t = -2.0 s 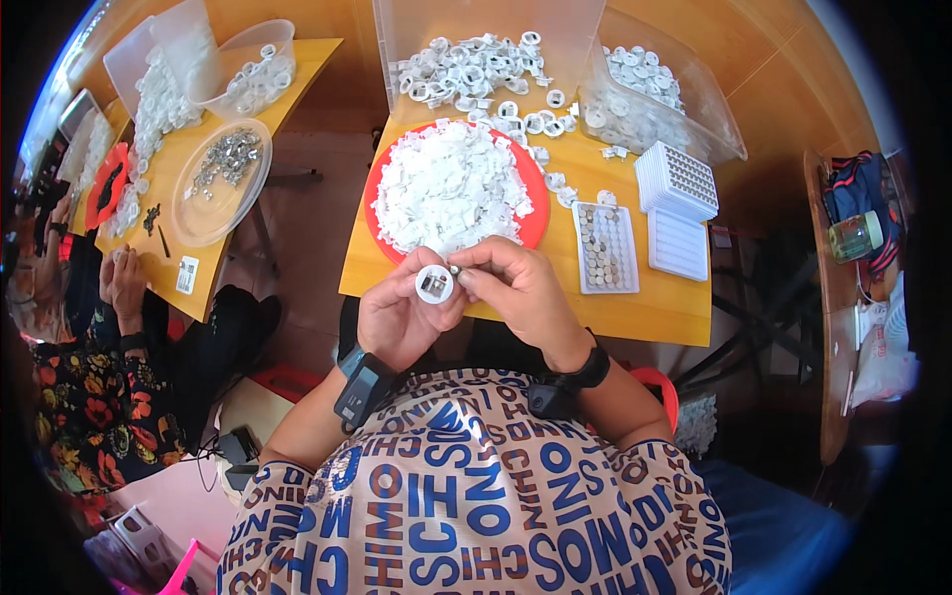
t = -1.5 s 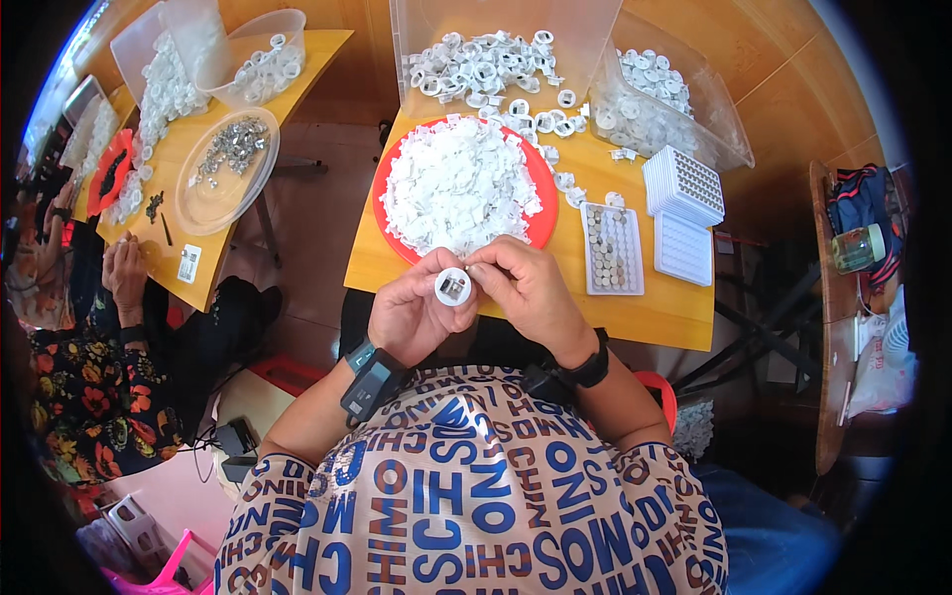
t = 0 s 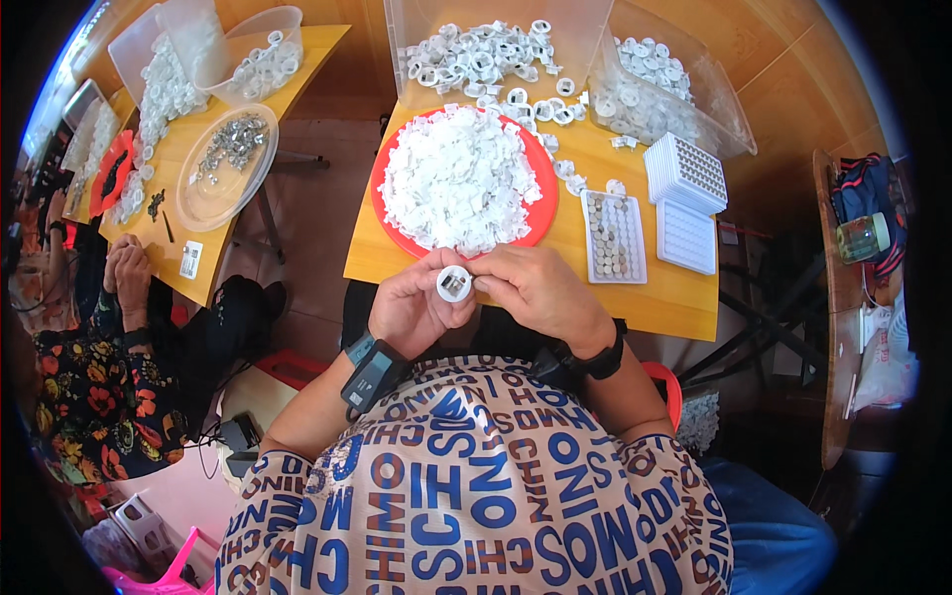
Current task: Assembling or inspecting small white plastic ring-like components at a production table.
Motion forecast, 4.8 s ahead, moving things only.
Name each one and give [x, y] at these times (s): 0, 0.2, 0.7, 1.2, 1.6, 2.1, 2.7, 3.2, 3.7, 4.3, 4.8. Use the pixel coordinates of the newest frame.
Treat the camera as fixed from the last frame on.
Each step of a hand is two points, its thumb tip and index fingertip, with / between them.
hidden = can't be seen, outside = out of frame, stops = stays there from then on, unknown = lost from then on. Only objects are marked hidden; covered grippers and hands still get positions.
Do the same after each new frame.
left hand: [431, 266]/[457, 273] [436, 264]/[460, 272] [438, 262]/[458, 267] [437, 261]/[447, 257] [445, 264]/[449, 260] [444, 269]/[453, 267] [439, 264]/[450, 268] stops
right hand: [484, 280]/[474, 269] [485, 280]/[479, 270] [481, 266]/[481, 261] [476, 269]/[483, 268] [472, 275]/[485, 281] [473, 281]/[474, 276] [467, 288]/[461, 278] [458, 280]/[463, 266] [459, 273]/[464, 267] stops

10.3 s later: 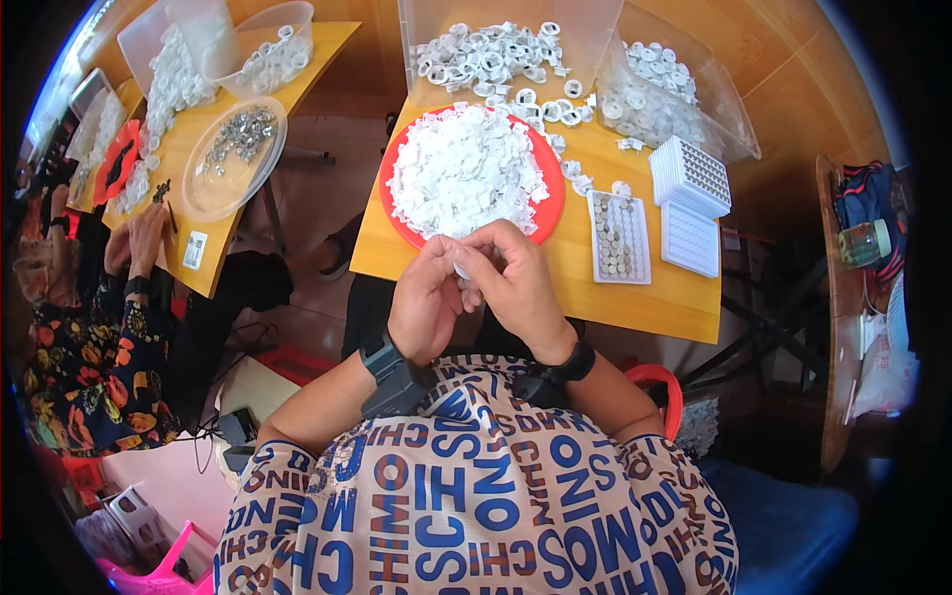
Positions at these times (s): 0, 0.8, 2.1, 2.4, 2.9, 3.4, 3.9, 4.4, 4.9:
small white plastic cover: hidden hidden hidden hidden hidden hidden [494, 216] [473, 235] [461, 259]
left hand: [453, 246]/[463, 256] [442, 245]/[453, 251] [427, 251]/[437, 251] [430, 253]/[439, 253] [429, 253]/[437, 254] [430, 250]/[443, 254] stops
right hand: [460, 255]/[465, 255] [458, 269]/[457, 252] [602, 185]/[602, 180] [544, 197]/[541, 192] [539, 193]/[530, 188] [520, 188]/[524, 186] [497, 205]/[490, 206] [485, 235]/[475, 230] [475, 257]/[469, 252]

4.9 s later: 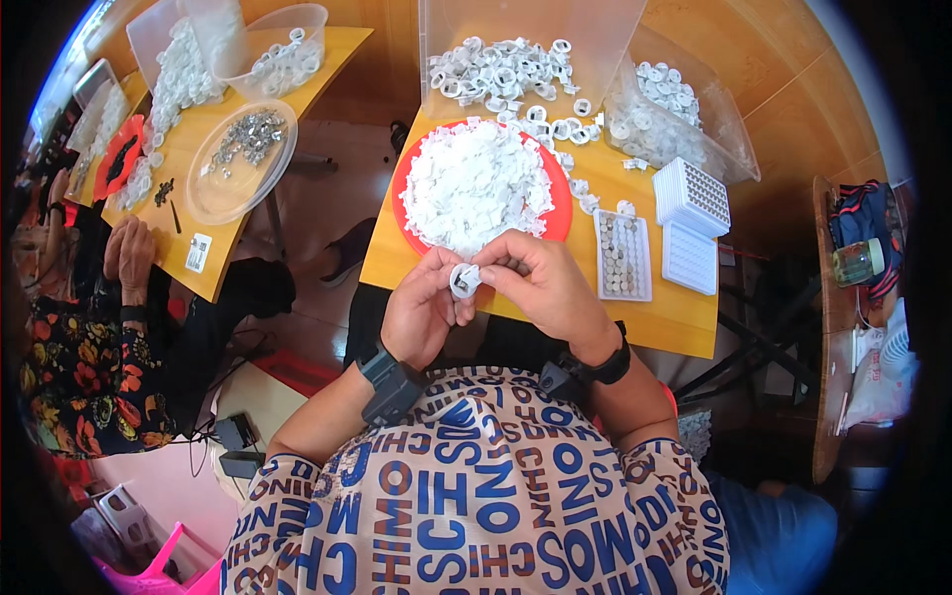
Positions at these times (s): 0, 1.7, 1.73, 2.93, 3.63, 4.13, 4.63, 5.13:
white plastic ring housing: [464, 280] [471, 277] [471, 277] [473, 273] [536, 238] hidden hidden hidden
white plastic ring housing: [626, 208] [626, 208] [626, 208] [626, 208] [626, 208] [626, 208] [596, 223] [548, 246]
small white plastic cover: [472, 275] [472, 275] [472, 275] [474, 274] [536, 238] hidden hidden hidden
left hand: [445, 262]/[458, 271] [470, 284]/[482, 269] [469, 284]/[482, 270] [472, 282]/[479, 272] [454, 284]/[459, 253] [452, 284]/[462, 260] [460, 289]/[473, 270] [468, 284]/[486, 274]
right hand: [485, 274]/[480, 268] [487, 282]/[487, 261] [487, 282]/[487, 260] [488, 274]/[489, 256] [542, 232]/[536, 219] [669, 158]/[667, 152] [622, 201]/[628, 198] [558, 256]/[556, 227]

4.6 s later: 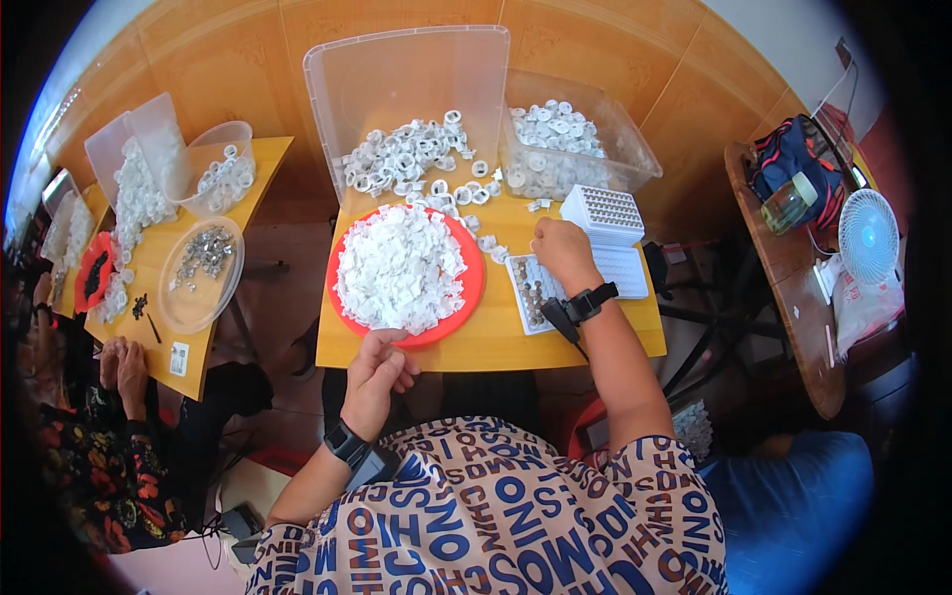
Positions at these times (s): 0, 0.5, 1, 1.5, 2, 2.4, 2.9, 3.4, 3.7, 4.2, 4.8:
white plastic ring housing: [502, 270] [454, 303] [402, 374] [410, 390] [405, 422] [422, 439] [419, 395] [456, 348] [466, 337] [428, 340] [384, 341]
left hand: [397, 355]/[406, 337] [399, 350]/[416, 338] [402, 373]/[412, 365] [401, 386]/[403, 379] [385, 396]/[402, 398] [391, 416]/[408, 414] [390, 386]/[413, 374] [430, 342]/[456, 333] [449, 321]/[466, 317] [406, 332]/[435, 331] [364, 336]/[391, 330]
right hand: [536, 241]/[542, 236] [467, 308]/[460, 285] [419, 378]/[407, 348] [421, 399]/[411, 375] [415, 430]/[400, 400] [427, 449]/[422, 420] [417, 411]/[424, 373] [441, 366]/[450, 330] [462, 355]/[465, 315] [425, 357]/[431, 326] [419, 298]/[415, 285]

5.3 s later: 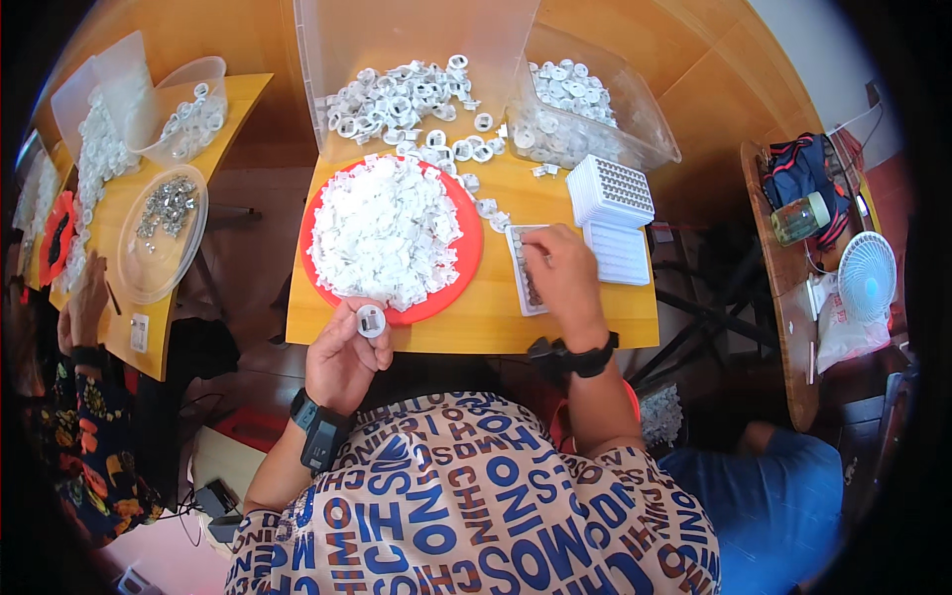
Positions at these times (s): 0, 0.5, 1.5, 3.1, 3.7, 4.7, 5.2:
white plastic ring housing: [370, 320] [389, 320] [400, 339] [400, 337] [398, 325] [408, 348] [396, 331]
silver button cell: hidden hidden hidden hidden [440, 299] [411, 318] [398, 326]
left hand: [346, 310]/[373, 309] [365, 310]/[394, 310] [386, 320]/[402, 319] [377, 322]/[397, 334] [374, 314]/[398, 321] [398, 321]/[410, 328] [375, 321]/[397, 322]
right hand: [528, 249]/[528, 244] [544, 253]/[547, 252] [419, 339]/[407, 326] [548, 224]/[550, 224] [450, 299]/[455, 289] [422, 334]/[417, 334] [401, 328]/[405, 316]

